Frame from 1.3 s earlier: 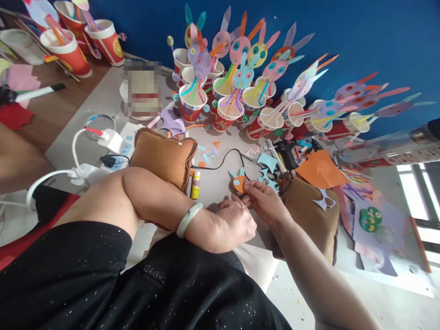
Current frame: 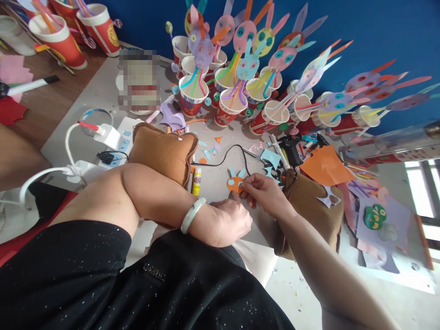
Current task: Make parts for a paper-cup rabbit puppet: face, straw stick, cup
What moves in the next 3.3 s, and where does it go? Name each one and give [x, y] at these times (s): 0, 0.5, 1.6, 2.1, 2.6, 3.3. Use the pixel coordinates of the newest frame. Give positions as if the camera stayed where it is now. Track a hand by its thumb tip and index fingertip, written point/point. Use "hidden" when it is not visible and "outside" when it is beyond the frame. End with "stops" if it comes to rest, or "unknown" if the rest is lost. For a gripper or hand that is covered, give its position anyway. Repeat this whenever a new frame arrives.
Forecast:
left hand: [233, 219]/[237, 217] [231, 218]/[233, 216] [225, 221]/[229, 220] [223, 226]/[228, 219] [225, 224]/[228, 216] [221, 231]/[227, 218]
right hand: [235, 182]/[244, 187] [238, 182]/[244, 181] [303, 149]/[302, 157] [316, 185]/[311, 188] [287, 199]/[285, 196] [296, 206]/[298, 198]

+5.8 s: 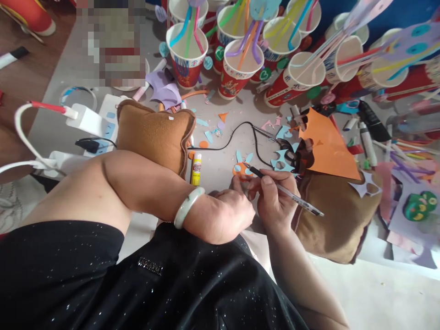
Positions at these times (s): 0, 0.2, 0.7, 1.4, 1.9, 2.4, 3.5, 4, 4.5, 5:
black gel pen with clear barrel: [285, 192] [299, 199] [275, 194] [269, 193] [280, 201] [274, 193] hidden [285, 205] stops
left hand: [236, 213]/[236, 208] [239, 206]/[238, 199] [240, 209]/[240, 200] [241, 212]/[233, 208] [241, 210]/[238, 201] [240, 212]/[246, 198] [237, 203]/[240, 195] [238, 205]/[240, 193] [235, 206]/[230, 196] [234, 207]/[245, 192]
right hand: [267, 175]/[264, 174] [284, 180]/[282, 171] [260, 179]/[256, 169] [256, 179]/[253, 168] [263, 182]/[260, 171] [259, 181]/[255, 169] unknown

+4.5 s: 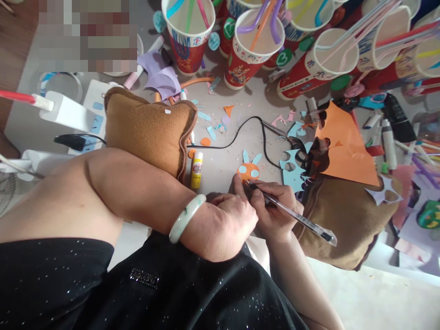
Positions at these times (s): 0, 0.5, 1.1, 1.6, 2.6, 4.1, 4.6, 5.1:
left hand: [238, 212]/[233, 199] [237, 212]/[249, 195] [240, 210]/[251, 194] [242, 210]/[244, 194] stops

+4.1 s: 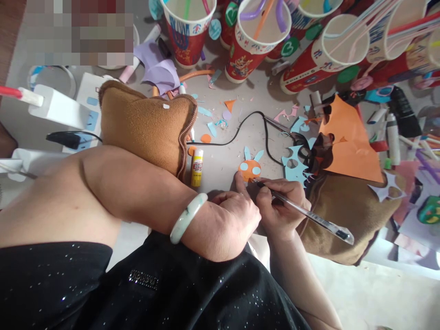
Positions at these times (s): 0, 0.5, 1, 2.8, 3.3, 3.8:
black gel pen with clear barrel: [301, 211] [300, 211] [300, 212] [306, 206] [292, 202] [287, 200]
right hand: [262, 186]/[264, 185] [262, 186]/[263, 184] [260, 187]/[262, 185] [266, 181]/[271, 179] [258, 179]/[263, 177] [256, 177]/[261, 177]

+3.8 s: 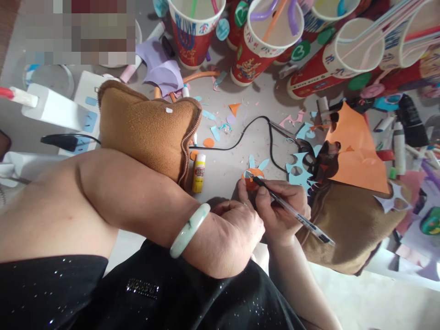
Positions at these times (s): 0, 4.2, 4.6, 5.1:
black gel pen with clear barrel: [291, 210] [307, 219] stops
right hand: [259, 184]/[264, 184] [273, 190]/[278, 192] stops

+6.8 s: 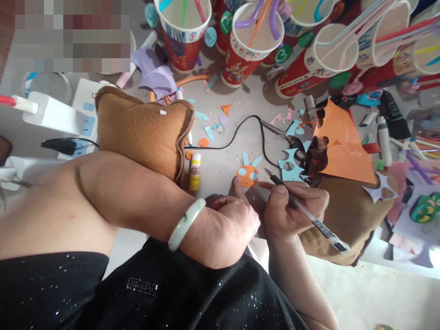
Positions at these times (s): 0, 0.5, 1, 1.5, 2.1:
black gel pen with clear barrel: [306, 211] [299, 207] [300, 219] [295, 218] [293, 216]
right hand: [274, 186]/[285, 189] [269, 183]/[278, 183] [265, 192]/[272, 192] [262, 191]/[265, 197] [259, 190]/[264, 195]

